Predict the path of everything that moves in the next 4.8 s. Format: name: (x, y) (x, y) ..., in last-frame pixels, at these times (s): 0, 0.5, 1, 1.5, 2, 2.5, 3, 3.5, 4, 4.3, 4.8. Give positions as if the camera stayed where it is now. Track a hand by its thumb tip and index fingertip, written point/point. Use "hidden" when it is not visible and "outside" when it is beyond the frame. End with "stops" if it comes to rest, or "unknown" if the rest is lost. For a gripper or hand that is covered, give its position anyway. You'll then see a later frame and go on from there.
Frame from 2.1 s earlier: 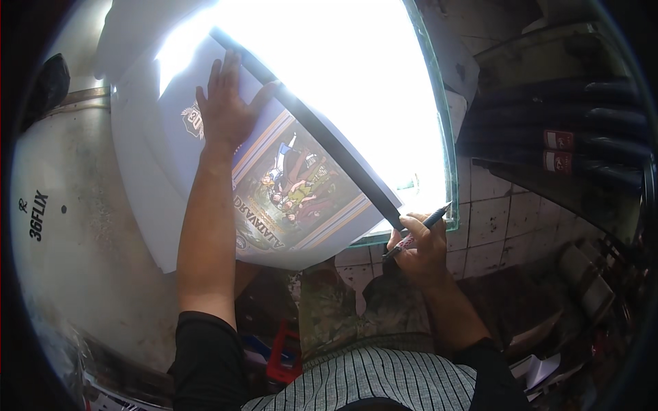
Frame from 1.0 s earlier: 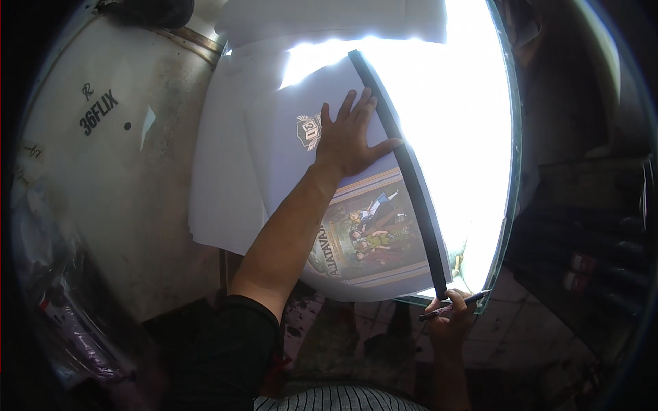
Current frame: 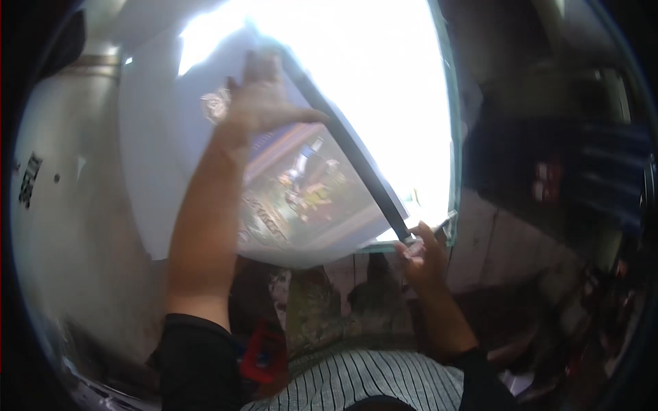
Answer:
long black ruler: (337, 127) (334, 104) (332, 108) (342, 117) (363, 116) (405, 104) (372, 135) (356, 148) (338, 152) stops
black pen-shaped tool: (424, 240) outside (315, 28) (479, 252) (462, 236) (477, 213) (481, 223) (450, 233) (440, 237) (435, 236) (432, 233)
blue illustrated cover sheet: (286, 144) (286, 144) (286, 144) (286, 144) (282, 145) (297, 134) (323, 125) stops
left hand: (322, 119)/(270, 47) (341, 120)/(290, 51) (338, 123)/(288, 55) (336, 112)/(285, 42) (337, 155)/(298, 107) (333, 149)/(297, 99) (298, 146)/(294, 103) (277, 123)/(268, 95) (283, 94)/(257, 71) stops
right hand: (396, 244)/(415, 221) outside (297, 29)/(300, 27) (454, 248)/(459, 237) (421, 236)/(463, 217) (453, 221)/(466, 203) (445, 235)/(458, 235) (421, 248)/(434, 237) (411, 251)/(423, 237) stops

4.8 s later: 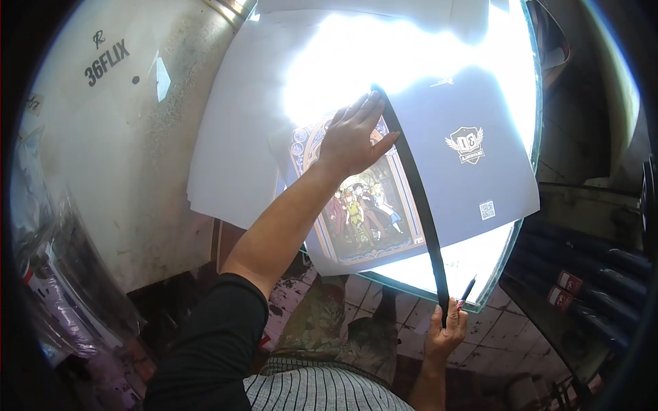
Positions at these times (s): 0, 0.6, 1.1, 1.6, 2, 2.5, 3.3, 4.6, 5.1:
black pen-shaped tool: (463, 298) (455, 299) (455, 299) (456, 298) (491, 319) (426, 84) (406, 100) hidden (450, 291)
left hand: (397, 131)/(379, 99) (401, 174)/(376, 96) (401, 174)/(374, 95) (400, 175)/(374, 97) (405, 174)/(374, 92) (412, 178)/(382, 99) (407, 181)/(381, 98) (403, 176)/(374, 97) unknown
right hand: (439, 307)/(452, 295) (430, 308)/(446, 294) (431, 307)/(446, 294) (432, 306)/(446, 295) (459, 326)/(486, 317) (410, 79)/(408, 79) (402, 97)/(399, 83) (485, 71)/(480, 55) (429, 296)/(435, 285)

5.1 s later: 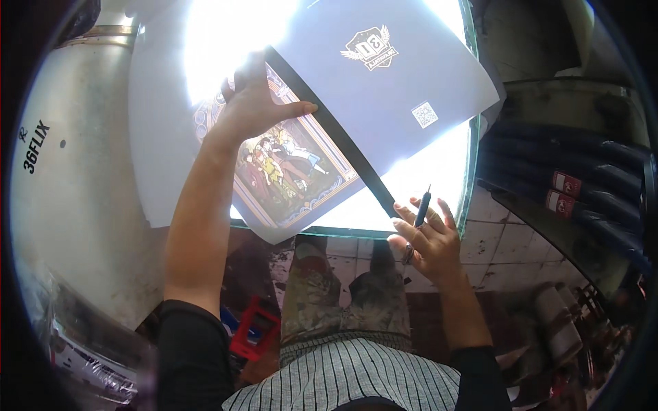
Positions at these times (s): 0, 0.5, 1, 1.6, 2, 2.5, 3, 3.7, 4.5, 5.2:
long black ruler: (342, 140) (343, 138) (344, 130) (346, 131) (343, 133) (338, 129) (331, 128) (341, 126) (341, 127) (335, 140)
black pen-shaped tool: (417, 224) (419, 224) (320, 15) (365, 75) (444, 244) (410, 252) (410, 251) stops
right hand: (395, 235)/(397, 221) (397, 233)/(401, 226) (296, 13)/(296, 11) (339, 80)/(340, 79) (429, 247)/(435, 232) (401, 253)/(396, 244) (400, 252)/(394, 243) (400, 249)/(394, 243) (402, 248)/(394, 244) (402, 251)/(392, 238)

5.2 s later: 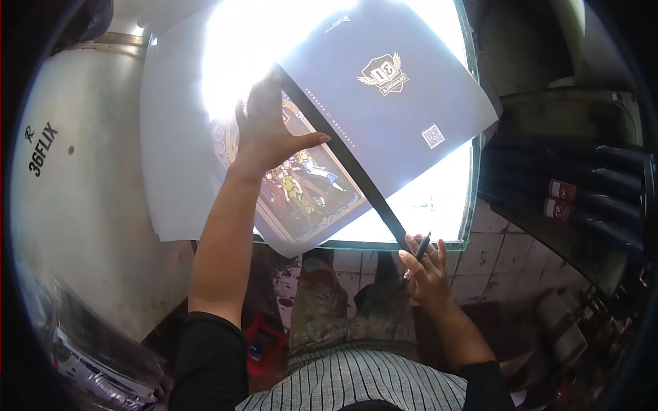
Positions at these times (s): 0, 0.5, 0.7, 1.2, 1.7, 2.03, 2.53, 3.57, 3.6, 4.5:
long black ruler: (349, 160) (348, 161) (347, 161) (347, 159) (346, 147) (344, 147) (348, 156) (348, 150) (346, 150) (358, 167)
black pen-shaped tool: (416, 259) (418, 260) (418, 259) (418, 256) (419, 261) (420, 261) (419, 258) (319, 46) (318, 46) (382, 137)
right hand: (409, 264)/(401, 251) (413, 264)/(403, 252) (413, 264)/(402, 252) (411, 262)/(403, 251) (412, 262)/(407, 254) (412, 262)/(407, 254) (410, 262)/(404, 254) (294, 49)/(296, 49) (292, 50)/(295, 50) (359, 137)/(362, 130)

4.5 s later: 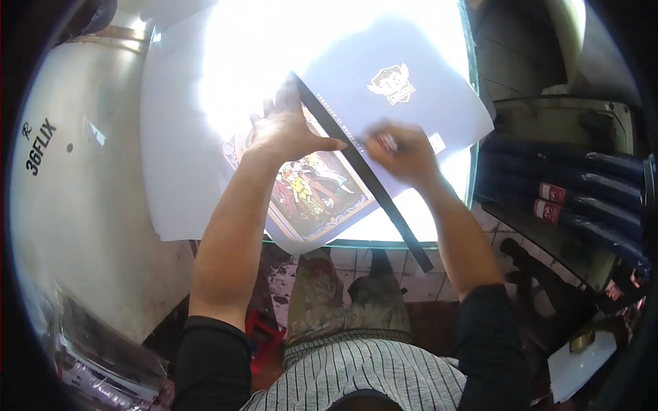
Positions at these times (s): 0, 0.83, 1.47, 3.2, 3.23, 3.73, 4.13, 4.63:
long black ruler: (362, 169) (420, 108) (417, 108) (416, 100) (413, 101) (373, 94) (380, 99) (380, 100)
black pen-shaped tool: (387, 142) (440, 216) (431, 215) (463, 213) (463, 217) (428, 204) (431, 220) (428, 221)
blue illustrated cover sheet: (180, 134) (180, 134) (180, 134) (302, 128) (302, 128) (310, 133) stops
left hand: (338, 146)/(287, 74) (301, 119)/(271, 91) unknown
right hand: (365, 141)/(368, 134) (427, 213)/(440, 191) (425, 215)/(437, 191) (436, 215)/(449, 201) (432, 214)/(445, 199) (411, 210)/(415, 186) (411, 217)/(415, 203) (412, 217)/(414, 205)

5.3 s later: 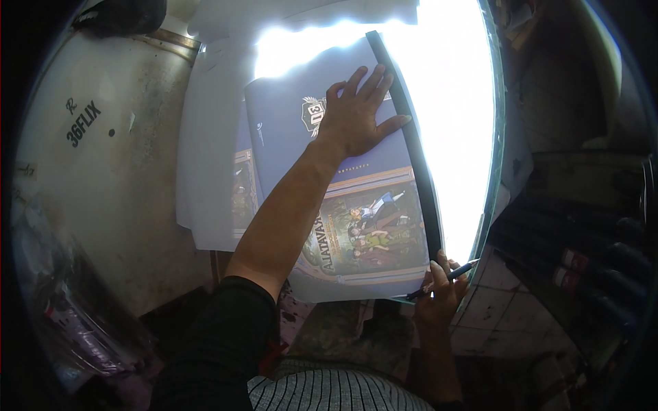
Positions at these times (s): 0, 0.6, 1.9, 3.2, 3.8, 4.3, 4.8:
long black ruler: (415, 150) (415, 184) (417, 156) (413, 151) (415, 152) (412, 153) (415, 174)
black pen-shaped tool: (443, 281) (449, 304) (410, 36) (400, 50) (395, 49) (394, 50) (467, 311)
left hand: (404, 118)/(386, 72) (391, 106)/(378, 64) (414, 154)/(385, 70) (411, 158)/(383, 77) unknown
right hand: (427, 272)/(434, 262) (423, 297)/(443, 287) (396, 31)/(398, 28) (387, 45)/(391, 32) (387, 48)/(389, 34) (388, 47)/(390, 34) (430, 295)/(456, 291)

